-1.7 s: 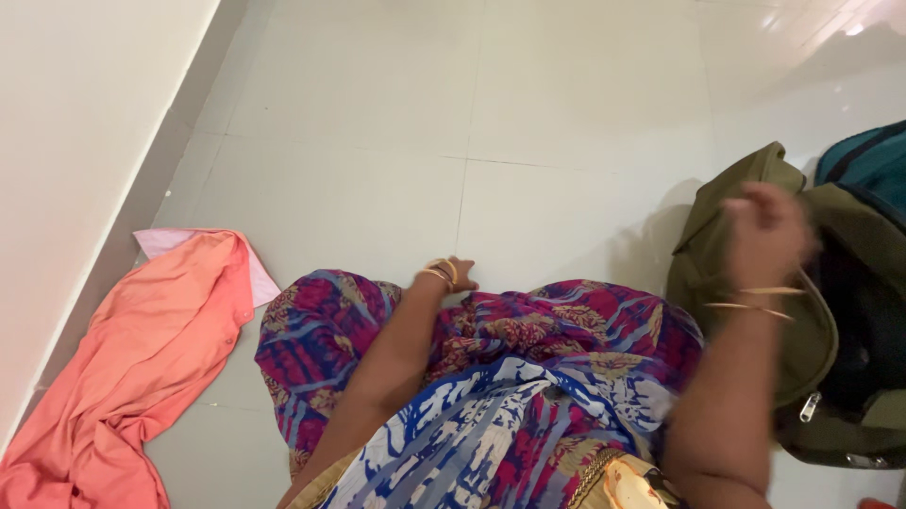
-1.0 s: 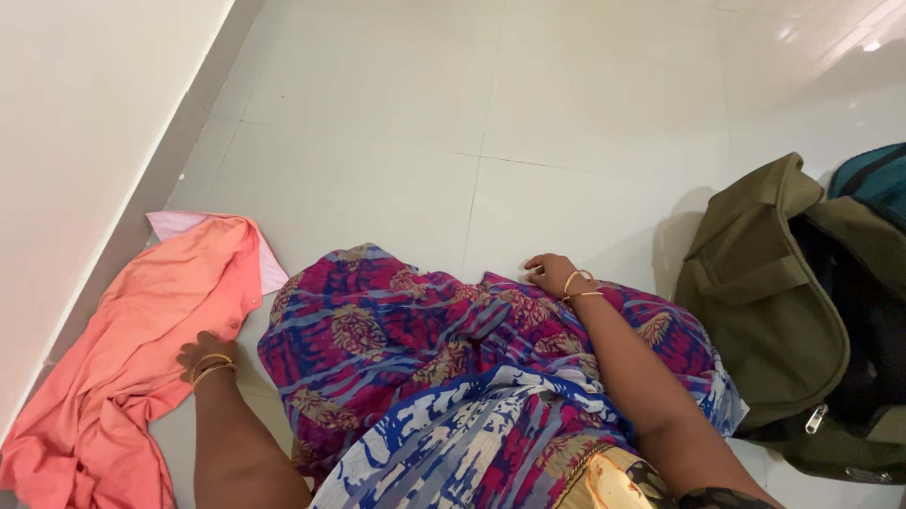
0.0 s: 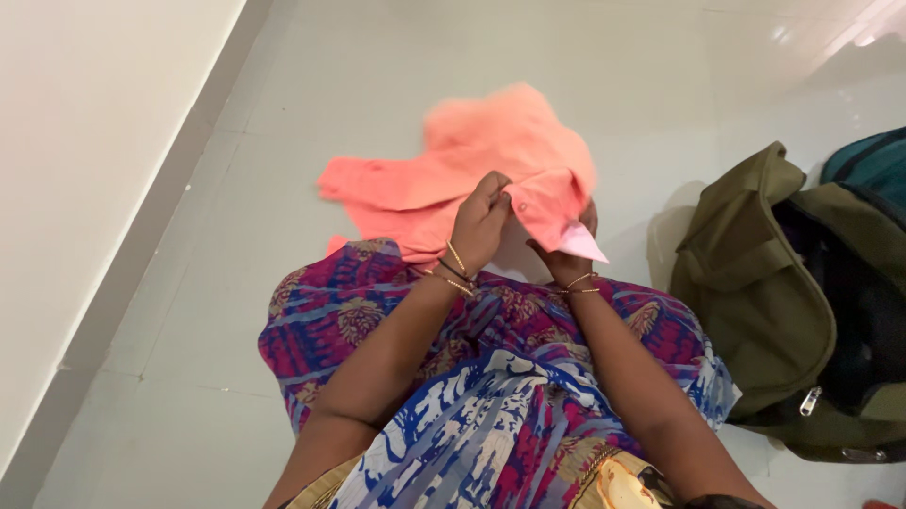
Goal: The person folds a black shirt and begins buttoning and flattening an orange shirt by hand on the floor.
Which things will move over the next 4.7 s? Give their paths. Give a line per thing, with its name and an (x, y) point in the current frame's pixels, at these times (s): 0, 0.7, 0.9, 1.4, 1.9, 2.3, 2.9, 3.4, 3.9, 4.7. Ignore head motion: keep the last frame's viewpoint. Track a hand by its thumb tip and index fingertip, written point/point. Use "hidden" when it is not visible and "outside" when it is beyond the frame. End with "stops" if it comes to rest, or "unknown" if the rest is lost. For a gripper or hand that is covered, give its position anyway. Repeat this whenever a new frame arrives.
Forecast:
orange collared shirt: (467, 173) (483, 207) (483, 210) (486, 207) (485, 204) (479, 191) (468, 211) (491, 185) (494, 234) (469, 249)
left hand: (508, 196)/(512, 193) (534, 247)/(528, 221) (538, 245)/(538, 224) (521, 351)/(514, 343) (494, 317)/(494, 296) (491, 239)/(484, 208) (390, 192)/(391, 177) (370, 173)/(372, 170) (364, 168)/(362, 168) (495, 250)/(497, 240)
right hand: (535, 239)/(583, 201) (555, 227)/(558, 220) (551, 226)/(555, 219) (547, 222)/(554, 212) (544, 225)/(555, 212) (501, 236)/(502, 219) (542, 222)/(546, 217) (667, 201)/(683, 202) (623, 211)/(642, 194) (508, 239)/(506, 239)

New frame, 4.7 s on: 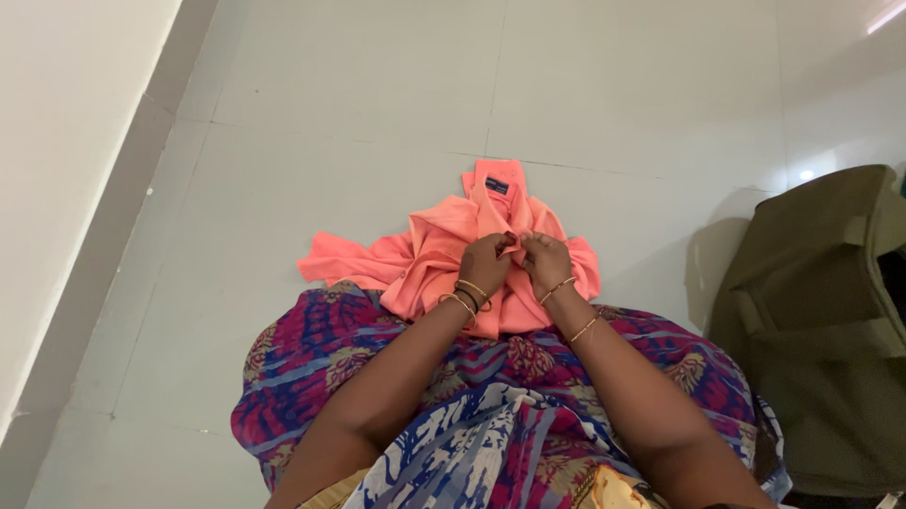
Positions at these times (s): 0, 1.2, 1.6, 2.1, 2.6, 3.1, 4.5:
left hand: (508, 252)/(511, 239) (496, 236)/(497, 224) (500, 240)/(496, 235) (513, 246)/(510, 243) (506, 234)/(501, 231) (508, 233)/(503, 234) (510, 234)/(506, 238)

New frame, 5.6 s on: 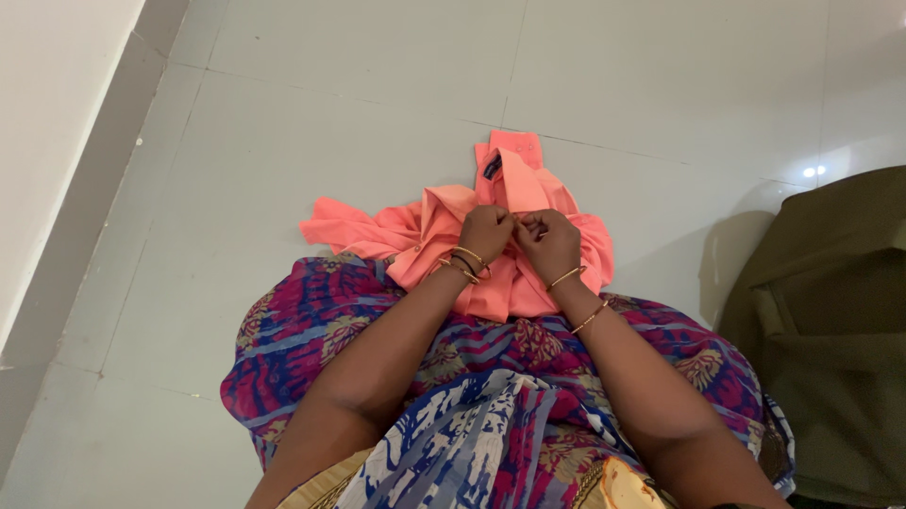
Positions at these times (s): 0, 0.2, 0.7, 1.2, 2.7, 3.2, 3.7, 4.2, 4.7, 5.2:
left hand: (514, 214)/(507, 226) (515, 211)/(514, 222) (520, 208)/(522, 218) (517, 208)/(509, 210) (525, 217)/(517, 200) (513, 202)/(511, 197) (501, 192)/(499, 190) (509, 204)/(505, 209) stops
right hand: (518, 225)/(529, 222) (521, 219)/(531, 215) (524, 217)/(527, 219) (524, 217)/(524, 214) (602, 177)/(601, 161) (583, 200)/(580, 185) (565, 203)/(569, 219) (532, 236)/(545, 238) (535, 226)/(543, 235) (545, 209)/(551, 219)

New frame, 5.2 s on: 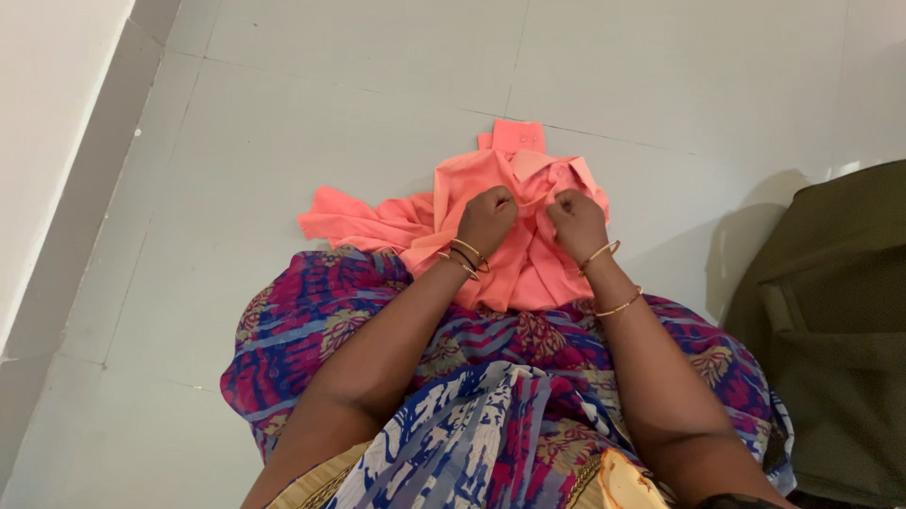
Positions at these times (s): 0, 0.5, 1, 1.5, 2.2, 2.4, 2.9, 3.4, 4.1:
orange collared shirt: (504, 229) (504, 227) (503, 227) (501, 229) (482, 216) (483, 222) (486, 224) (482, 230) (477, 224)
left hand: (510, 202)/(509, 208) (521, 210)/(520, 209) (519, 209)/(511, 202) (517, 216)/(516, 201) (508, 296)/(525, 286) (551, 351)/(580, 347) (600, 419)/(640, 420) (674, 474)/(717, 483) (668, 431)/(699, 429)
right hand: (550, 204)/(556, 215) (532, 210)/(530, 213) (541, 197)/(548, 213) (518, 213)/(528, 225) (499, 202)/(517, 204) (500, 207)/(512, 207) (500, 208)/(515, 209) (493, 214)/(510, 216) (491, 204)/(508, 206)

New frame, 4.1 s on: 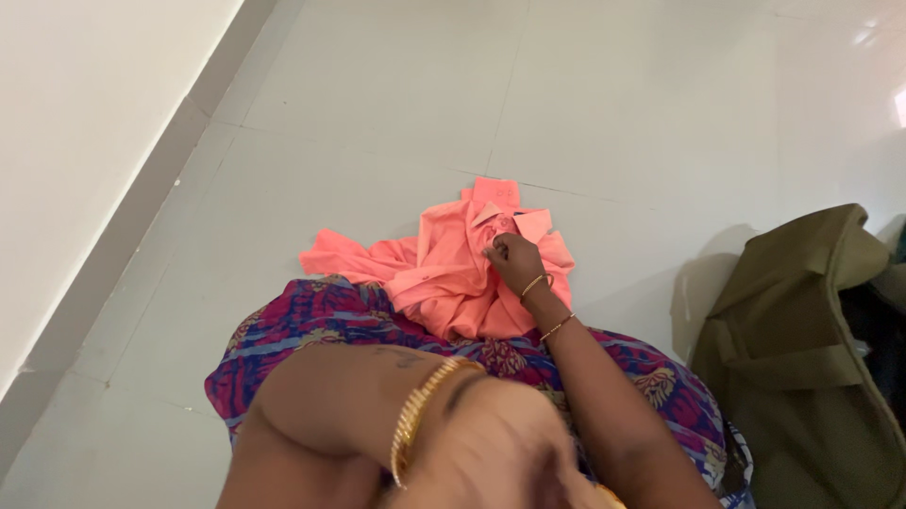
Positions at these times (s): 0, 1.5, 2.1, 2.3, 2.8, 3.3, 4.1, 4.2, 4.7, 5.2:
left hand: (593, 424)/(616, 420) (496, 251)/(499, 254) (494, 256)/(498, 260) (497, 252)/(499, 254) (500, 248)/(503, 257) (500, 243)/(503, 258) (498, 245)/(502, 252) (498, 245)/(504, 252) (501, 243)/(501, 249) (508, 246)/(500, 255)
right hand: (485, 251)/(501, 253) (505, 254)/(505, 256) (505, 258)/(506, 255) (515, 249)/(506, 252) (508, 254)/(513, 252) (504, 254)/(509, 242) (508, 254)/(516, 243) (507, 253)/(516, 244) (509, 246)/(515, 239) (519, 243)/(517, 238)

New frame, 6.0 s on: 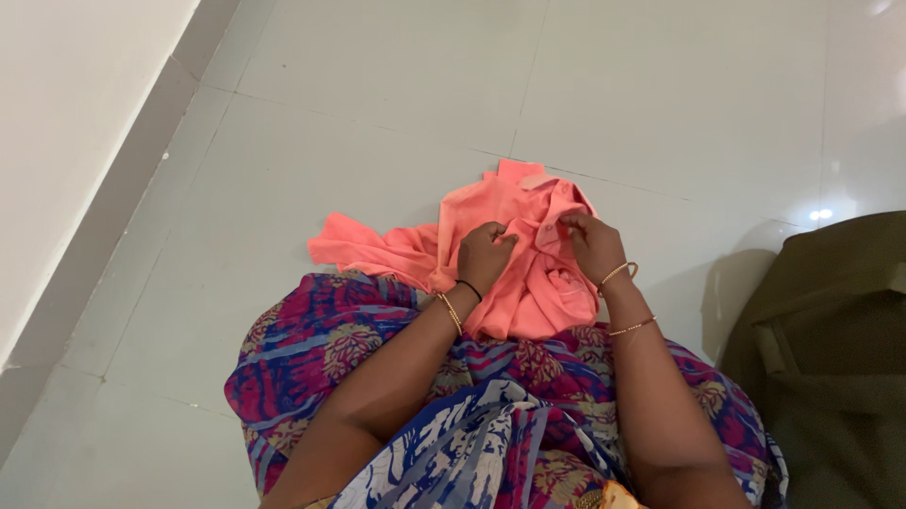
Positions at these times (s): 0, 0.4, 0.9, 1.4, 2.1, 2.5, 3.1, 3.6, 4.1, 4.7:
left hand: (515, 236)/(505, 236) (517, 233)/(508, 227) (522, 237)/(521, 234) (524, 240)/(524, 242) (522, 238)/(512, 233) (518, 217)/(503, 243) (513, 225)/(505, 223) (534, 231)/(535, 233) (530, 232)/(526, 233) (528, 231)/(523, 238)
right hand: (575, 230)/(567, 217) (564, 250)/(566, 251) (538, 241)/(540, 253) (546, 236)/(544, 243) (541, 236)/(543, 241) (590, 220)/(589, 237) (533, 232)/(532, 244) (540, 233)/(533, 240) (541, 232)/(539, 234) (550, 229)/(539, 238)

